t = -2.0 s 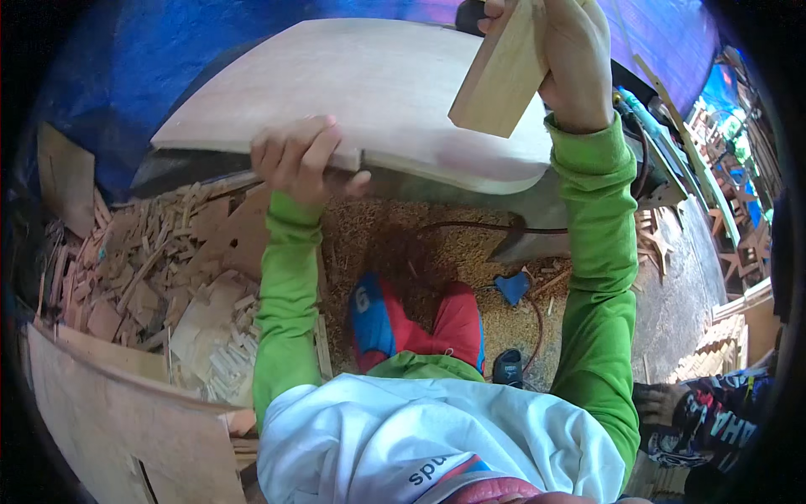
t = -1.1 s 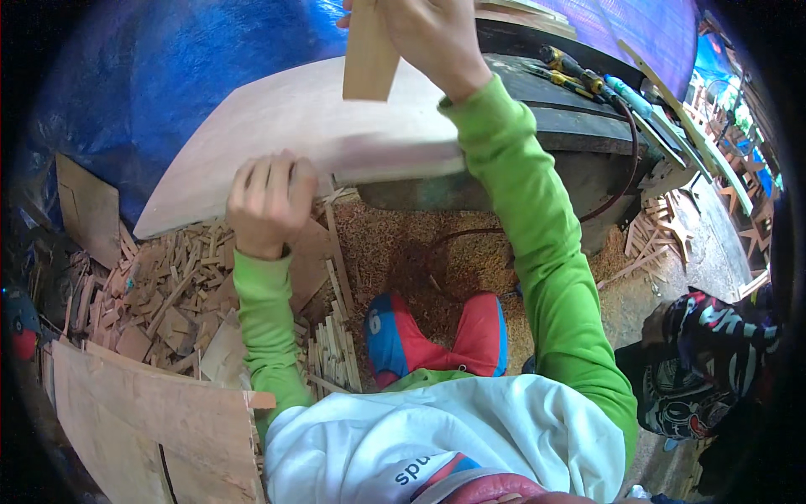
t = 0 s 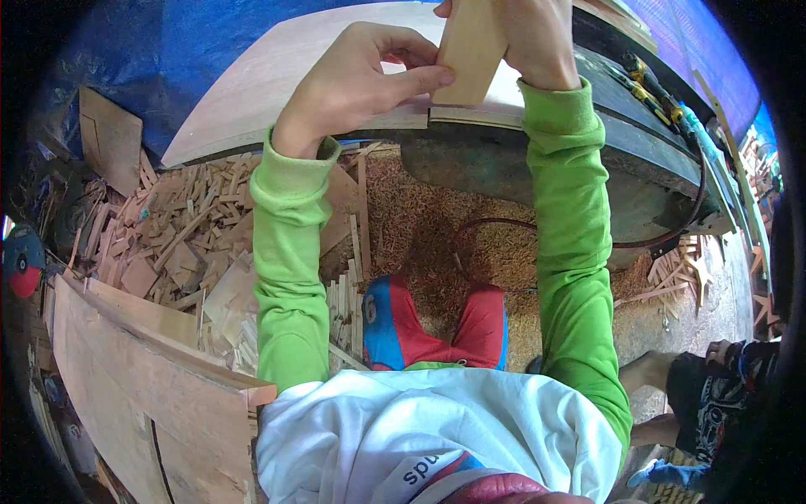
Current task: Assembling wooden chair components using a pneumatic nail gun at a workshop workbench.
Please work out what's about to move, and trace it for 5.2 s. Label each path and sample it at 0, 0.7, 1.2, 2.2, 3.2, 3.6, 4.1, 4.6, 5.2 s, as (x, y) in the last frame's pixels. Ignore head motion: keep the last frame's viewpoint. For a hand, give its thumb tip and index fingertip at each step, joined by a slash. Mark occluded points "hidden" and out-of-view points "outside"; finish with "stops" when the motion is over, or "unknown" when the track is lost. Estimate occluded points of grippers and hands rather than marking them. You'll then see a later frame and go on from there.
curved wooden support: (474, 44) (474, 56) (473, 63) (479, 52) (437, 2) outside (476, 16) (472, 46) (442, 26)
yellow pneumatic nail gun: (647, 81) (647, 81) (647, 81) (647, 81) (647, 81) (651, 78) (667, 64) (688, 305) (477, 214)
left hand: (449, 76)/(441, 64) (449, 82)/(443, 74) (453, 77)/(448, 74) (440, 89)/(441, 75) (417, 90)/(415, 85) (425, 88)/(425, 84) (439, 91)/(426, 87) (446, 83)/(434, 71) (424, 72)/(415, 68)
right hand: outside outside outside (509, 43)/(504, 2) (465, 118)/(472, 83) (638, 60)/(654, 64) (670, 81)/(677, 78) (668, 309)/(685, 279) (479, 245)/(462, 215)

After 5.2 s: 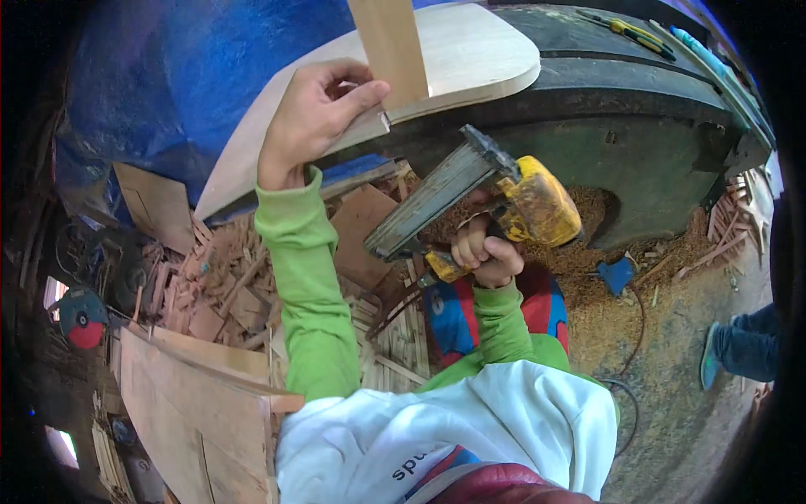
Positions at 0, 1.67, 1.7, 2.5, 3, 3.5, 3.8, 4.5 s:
curved wooden support: (388, 38) (354, 43) (354, 43) (364, 45) (375, 51) stops
yellow pneumatic nail gun: (491, 208) (425, 189) (426, 189) (426, 191) (422, 195) (419, 193) (417, 197) (424, 194)
left hand: (386, 86)/(381, 84) (375, 99)/(369, 72) (376, 98)/(370, 72) (379, 96)/(372, 78) (385, 96)/(380, 77) stops
right hand: (498, 240)/(474, 212) (431, 227)/(401, 190) (431, 227)/(401, 189) (428, 230)/(401, 190) (424, 232)/(399, 196) (423, 231)/(393, 195) (417, 234)/(389, 197) (432, 230)/(404, 188)

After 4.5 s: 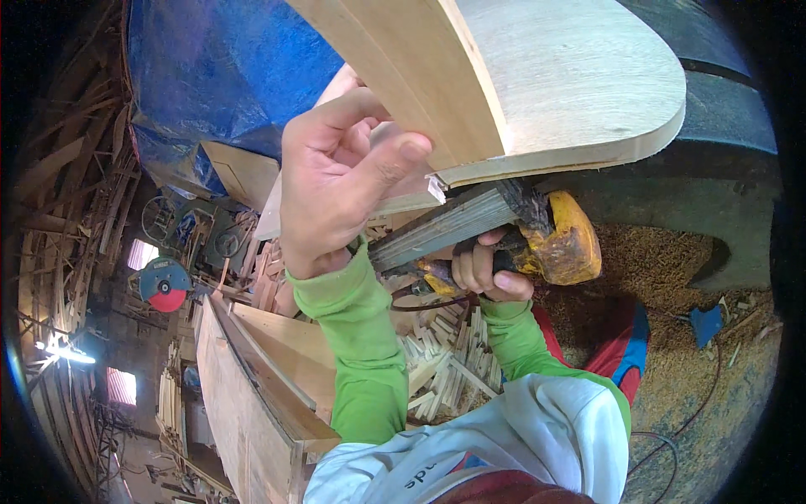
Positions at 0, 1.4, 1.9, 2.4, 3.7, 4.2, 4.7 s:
curved wooden support: (409, 66) (424, 53) (441, 55) (441, 49) hidden hidden hidden
yellow pneumatic nail gun: (504, 242) (496, 241) (500, 241) (610, 275) hidden hidden hidden
left hand: (427, 143)/(420, 104) (434, 148)/(429, 107) (444, 158)/(438, 121) (468, 153)/(469, 115) unknown
right hand: (510, 284)/(481, 232) (494, 283)/(466, 233) (493, 282)/(473, 234) (609, 320)/(598, 257) unknown

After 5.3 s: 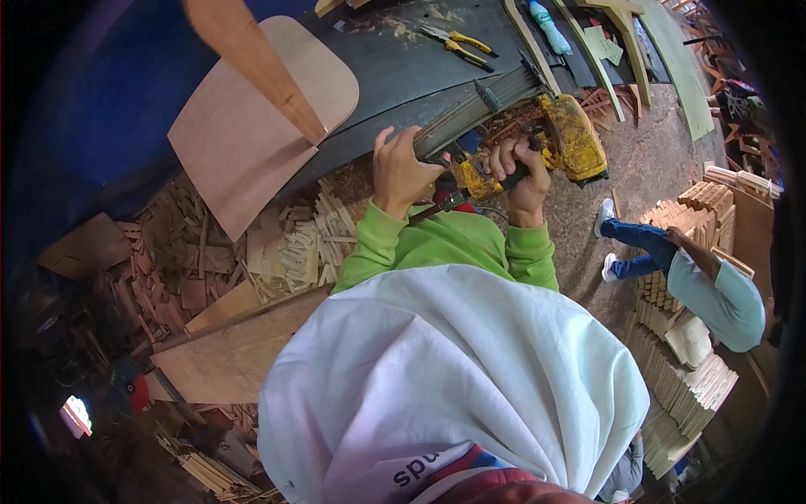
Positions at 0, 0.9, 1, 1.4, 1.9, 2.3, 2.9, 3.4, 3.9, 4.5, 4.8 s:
yellow pneumatic nail gun: (523, 132) (518, 121) (520, 126) (513, 147) (503, 172) (504, 167) (570, 182) (594, 170) (601, 160) (594, 140) (588, 132)
short strip of nails: hidden hidden hidden hidden (428, 181) (428, 166) (423, 134) hidden hidden hidden hidden
left hand: (445, 153)/(420, 129) (451, 168)/(423, 132) (451, 169)/(427, 137) (404, 202)/(396, 186) (432, 185)/(431, 177) (432, 178)/(428, 175) (426, 135)/(425, 130) (404, 79)/(399, 80) (336, 36)/(330, 32) (363, 45)/(358, 45) (450, 89)/(451, 87)
right hand: (523, 147)/(519, 159) (531, 133)/(527, 143) (532, 138)/(529, 149) (525, 161)/(520, 171) (503, 189)/(498, 199) (500, 186)/(495, 195) (573, 187)/(567, 191) (606, 171)/(599, 176) (615, 163)/(610, 167) (603, 144)/(598, 147) (595, 136)/(589, 140)

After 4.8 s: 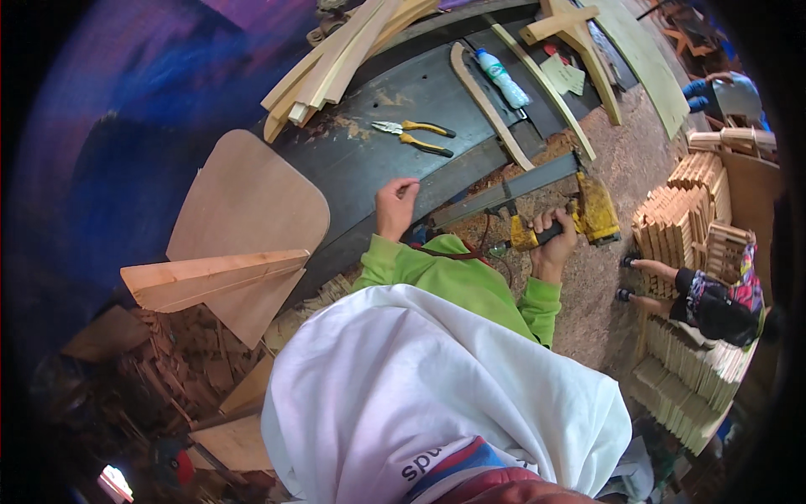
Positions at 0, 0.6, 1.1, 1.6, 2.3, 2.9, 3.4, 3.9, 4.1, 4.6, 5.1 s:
yellow pneumatic nail gun: (554, 208) (553, 245) (553, 247) (575, 247) (617, 219) (610, 198) (615, 212) (629, 210) (632, 210) (635, 206) (634, 203)
small silver nail strip: hidden hidden hidden hidden (525, 100) (525, 100) (525, 100) (525, 100) (521, 101) (476, 104) (427, 111)
left hand: (415, 186)/(415, 183) (368, 155)/(362, 153) (304, 145)/(297, 144) (344, 132)/(334, 124) (313, 148)/(314, 147) (345, 136)/(337, 135) (328, 107)/(322, 108) (522, 117)/(517, 112) (517, 110)/(508, 106) (519, 111)/(513, 110) (427, 110)/(426, 121)
right hand: (561, 211)/(555, 216) (565, 248)/(558, 254) (566, 251)/(558, 257) (581, 251)/(575, 256) (629, 219)/(626, 223) (624, 197)/(621, 204) (628, 214)/(624, 218) (637, 214)/(633, 215) (639, 214)/(636, 216) (645, 205)/(642, 209) (646, 201)/(643, 206)

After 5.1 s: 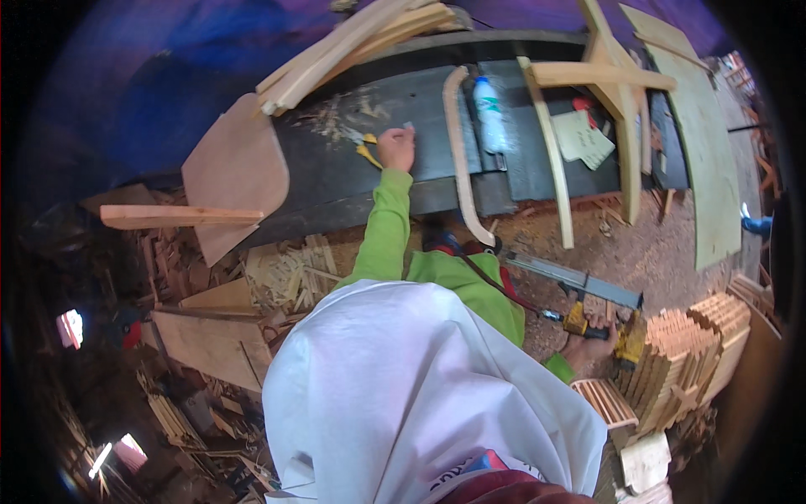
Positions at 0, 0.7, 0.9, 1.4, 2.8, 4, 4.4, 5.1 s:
yellow pneumatic nail gun: (598, 318) (603, 319) (623, 301) (645, 301) (656, 299) (682, 266) (687, 267) (687, 276)
silver nail strip: hidden hidden hidden hidden hidden (653, 196) (672, 228) (677, 247)
small white nail box: hidden (637, 139) (637, 139) (624, 150) (630, 141) stops
left hand: (412, 127)/(410, 137) (495, 124)/(494, 124) (627, 154)/(624, 148) (627, 144)/(627, 138) (633, 149)/(627, 153) (651, 196)/(648, 193) (671, 225)/(668, 226) (675, 249)/(677, 241)
right hand: (614, 323)/(606, 326) (611, 327)/(603, 327) (630, 310)/(624, 311) (650, 305)/(646, 308) (659, 304)/(657, 304) (686, 269)/(683, 272) (688, 269)/(686, 270) (682, 280)/(680, 280)

